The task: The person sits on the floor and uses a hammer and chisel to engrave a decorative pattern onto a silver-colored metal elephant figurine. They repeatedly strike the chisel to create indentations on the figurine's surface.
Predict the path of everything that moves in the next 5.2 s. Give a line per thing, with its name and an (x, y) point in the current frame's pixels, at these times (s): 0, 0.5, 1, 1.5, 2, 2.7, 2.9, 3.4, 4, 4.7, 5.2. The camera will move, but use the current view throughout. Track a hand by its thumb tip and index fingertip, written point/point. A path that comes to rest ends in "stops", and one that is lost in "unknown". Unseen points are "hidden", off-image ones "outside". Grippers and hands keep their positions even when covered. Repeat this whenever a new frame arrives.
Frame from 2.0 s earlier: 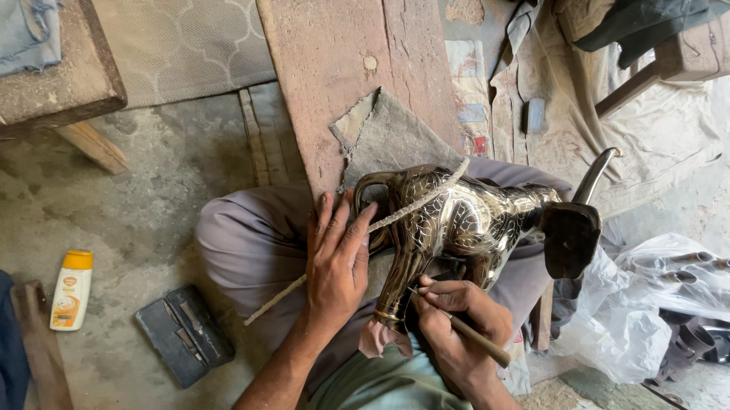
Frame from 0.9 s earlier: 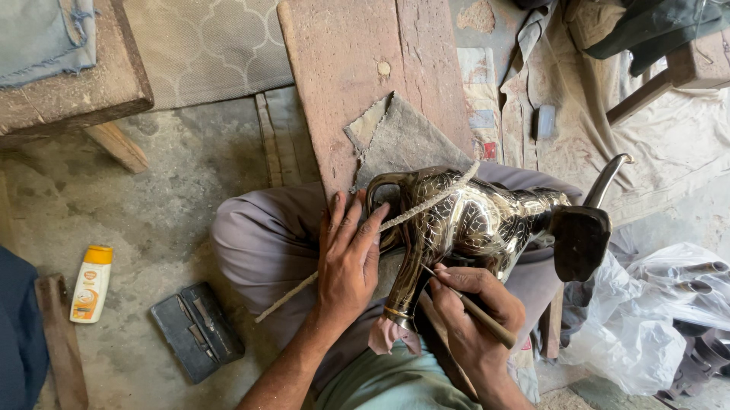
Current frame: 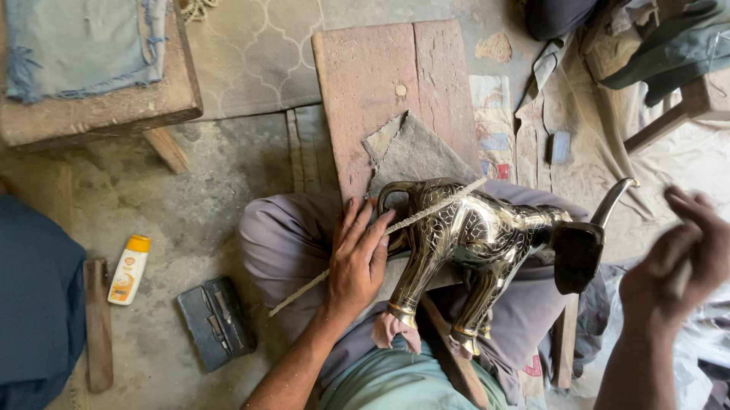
engraved metal elephant figurine: (479, 230) (492, 236) stops
small engraving chisel: (680, 274) (605, 242) (694, 258) (507, 365) (382, 304) (385, 207) (411, 194) (404, 188) (469, 196) (460, 200) (482, 204)
flat wooden mallet stick: (454, 355) (454, 355) (454, 355) (467, 348) (479, 341) (619, 325) outside (507, 106) (591, 182) (636, 243) (650, 224)
left hand: (385, 236)/(390, 210) (398, 241)/(388, 228) (375, 241)/(362, 225) (538, 389)/(527, 359) (410, 314)/(393, 282) (413, 225)/(390, 193) (436, 214)/(418, 189) (434, 206)/(415, 197) (471, 217)/(475, 187) (463, 214)/(473, 188) (457, 205)/(495, 186)
right hand: (693, 226)/(663, 211) (603, 206)/(568, 209) (686, 250)/(679, 233) (489, 353)/(497, 322) (470, 326)/(461, 306) (592, 363)/(608, 298) (642, 327)/(694, 270) (581, 167)/(569, 100) (634, 247)/(650, 180) (596, 290)/(639, 256) (635, 280)/(665, 228)

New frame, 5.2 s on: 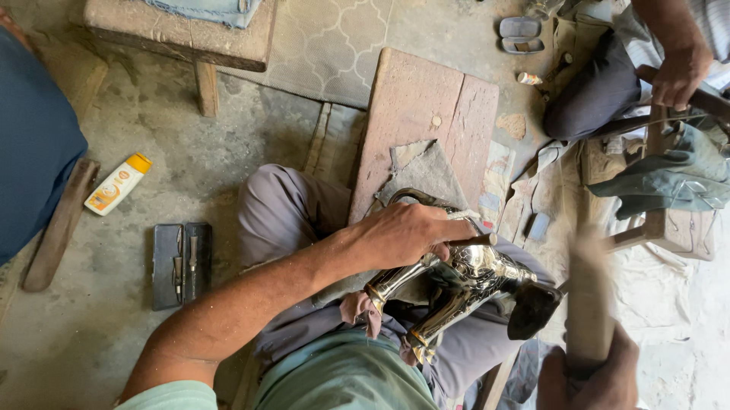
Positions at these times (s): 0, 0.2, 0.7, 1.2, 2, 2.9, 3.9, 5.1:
small engraving chisel: (464, 241) (446, 213) (422, 211) (433, 189) (474, 196) (443, 200) (473, 219) (438, 231)
flat wooden mallet stick: (590, 310) (558, 286) (529, 239) (597, 224) (573, 201) (603, 232) (567, 241) (545, 227)
left hand: (443, 236)/(480, 230) (452, 229)/(456, 206) (436, 228)/(429, 204) (451, 207)/(433, 192) (465, 222)/(469, 196) (458, 220)/(438, 206) (457, 225)/(472, 210) (437, 247)/(437, 220)
right hand: (566, 355)/(600, 315) (567, 340)/(599, 290) (574, 289)/(584, 236) (620, 278)/(653, 230) (599, 260)/(601, 218) (621, 277)/(641, 239) (594, 290)/(604, 251) (594, 254)/(593, 218)

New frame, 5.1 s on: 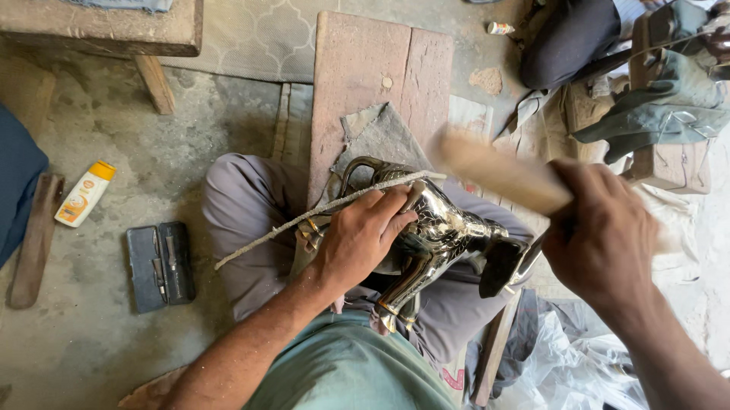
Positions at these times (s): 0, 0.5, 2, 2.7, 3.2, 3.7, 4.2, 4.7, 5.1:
small engraving chisel: (409, 202) (431, 205) (403, 182) (396, 183) (404, 198) (395, 185) (409, 192) (402, 196) (408, 198)
flat wooden mallet stick: (519, 182) (583, 179) (501, 167) (513, 135) (514, 215) (515, 216) (519, 185) (493, 190) (496, 213)
left hand: (411, 218)/(407, 191) (425, 227)/(433, 194) (406, 209)/(403, 175) (399, 212)/(387, 193) (400, 220)/(409, 187) (397, 212)/(396, 182) (408, 222)/(409, 180) (403, 226)/(399, 193) (400, 223)/(406, 186)
right hand: (571, 202)/(565, 165) (578, 233)/(595, 204) (541, 203)/(533, 162) (547, 196)/(534, 152) (555, 247)/(557, 199) (562, 252)/(555, 205) (554, 239)/(560, 190) (550, 228)/(539, 179) (550, 253)/(559, 204)

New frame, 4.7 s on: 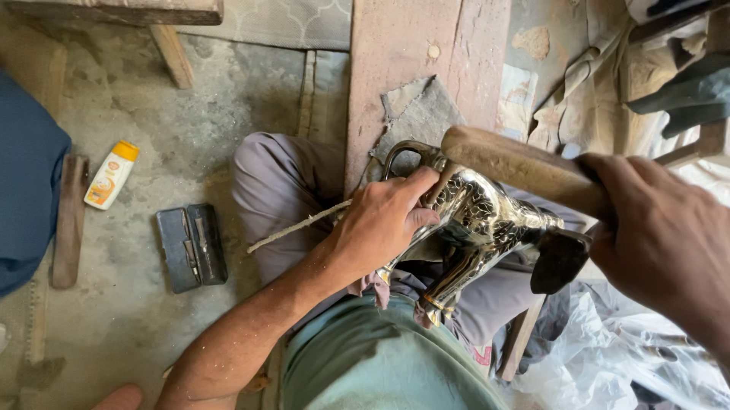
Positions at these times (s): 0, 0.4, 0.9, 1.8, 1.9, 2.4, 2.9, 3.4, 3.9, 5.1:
small engraving chisel: (439, 186) (446, 188) (451, 197) (418, 167) (420, 174) (406, 187) (459, 200) (423, 168) (421, 175) (400, 180)
flat wooden mallet stick: (542, 175) (543, 201) (552, 219) (568, 141) (557, 122) (506, 160) (591, 205) (584, 199) (530, 97) (511, 148)
left hand: (440, 219)/(436, 182) (437, 215)/(445, 174) (437, 224)/(446, 189) (431, 197)/(420, 157) (434, 200)/(422, 167) (424, 203)/(407, 189) (443, 213)/(470, 183) (435, 190)/(426, 174) (430, 205)/(420, 177) (416, 206)/(396, 188)
right hand: (609, 221)/(599, 164) (605, 249)/(621, 193) (612, 275)/(623, 226) (620, 206)/(630, 145) (599, 188)/(615, 125) (593, 177)/(578, 126) (629, 259)/(637, 208) (634, 248)/(638, 198) (586, 158)/(576, 110) (605, 162)/(587, 116)

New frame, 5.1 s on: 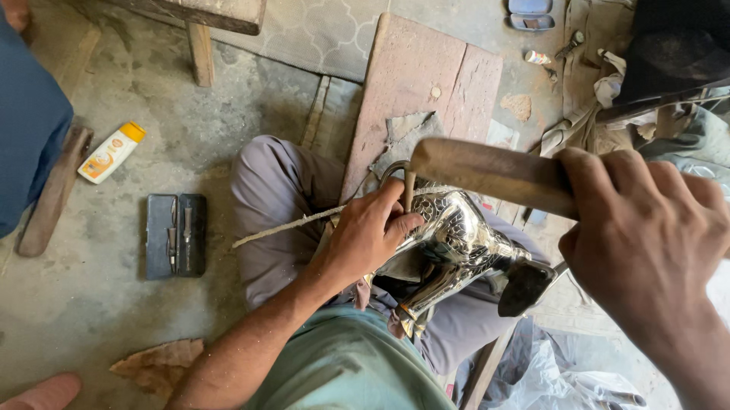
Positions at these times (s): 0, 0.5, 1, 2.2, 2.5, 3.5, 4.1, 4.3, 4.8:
small engraving chisel: (408, 194) (403, 182) (450, 196) (429, 200) (453, 212) (451, 212) (438, 224) (414, 182) (441, 212)
flat wooden mallet stick: (511, 179) (530, 196) (573, 190) (535, 199) (541, 242) (553, 229) (506, 246) (536, 251) (539, 237)
left hand: (420, 219)/(403, 201) (418, 207)/(405, 187) (435, 220)/(443, 196) (433, 226)/(418, 206) (447, 235)/(458, 202) (440, 235)/(452, 206) (427, 242)/(433, 215) (421, 210)/(413, 192) (433, 237)/(447, 201)
right hand: (589, 201)/(578, 160) (579, 246)/(578, 197) (581, 259)/(590, 216) (551, 272)/(583, 231) (537, 313)/(578, 284) (536, 303)/(563, 273) (534, 302)/(546, 260) (538, 318)/(566, 280) (541, 311)/(574, 276)

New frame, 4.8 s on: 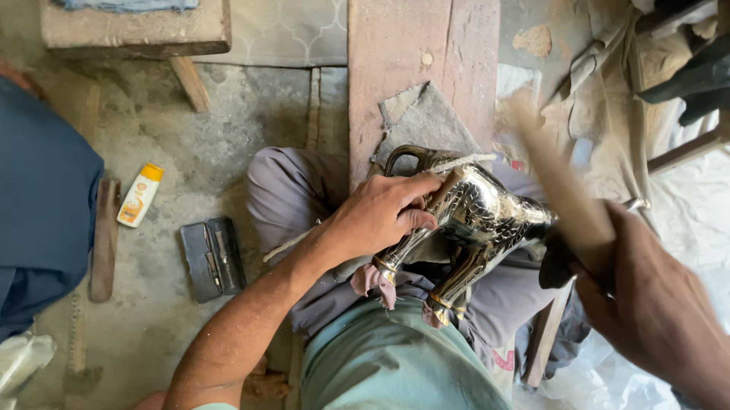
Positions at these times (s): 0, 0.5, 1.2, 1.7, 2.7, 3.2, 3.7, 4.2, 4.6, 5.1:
small engraving chisel: (441, 194) (444, 199) (439, 192) (459, 234) (459, 214) (456, 214) (467, 223) (452, 202) (451, 205) (391, 201)
flat wooden mallet stick: (565, 194) (549, 226) (560, 187) (583, 273) (567, 247) (536, 240) (572, 261) (584, 255) (617, 211) (469, 124)
left hand: (438, 222)/(445, 181) (439, 225)/(448, 186) (442, 224)/(434, 199) (424, 234)/(466, 226) (439, 232)/(451, 210) (435, 231)/(445, 213) (439, 230)/(450, 225) (446, 226)/(448, 194) (436, 231)/(442, 199) (406, 221)/(386, 210)
right hand: (579, 276)/(614, 230) (589, 294)/(615, 233) (588, 268)/(603, 203) (564, 333)/(602, 282) (526, 310)/(560, 265) (537, 302)/(576, 243) (520, 312)/(563, 277) (537, 313)/(571, 276) (569, 279)/(607, 228) (547, 191)/(545, 122)

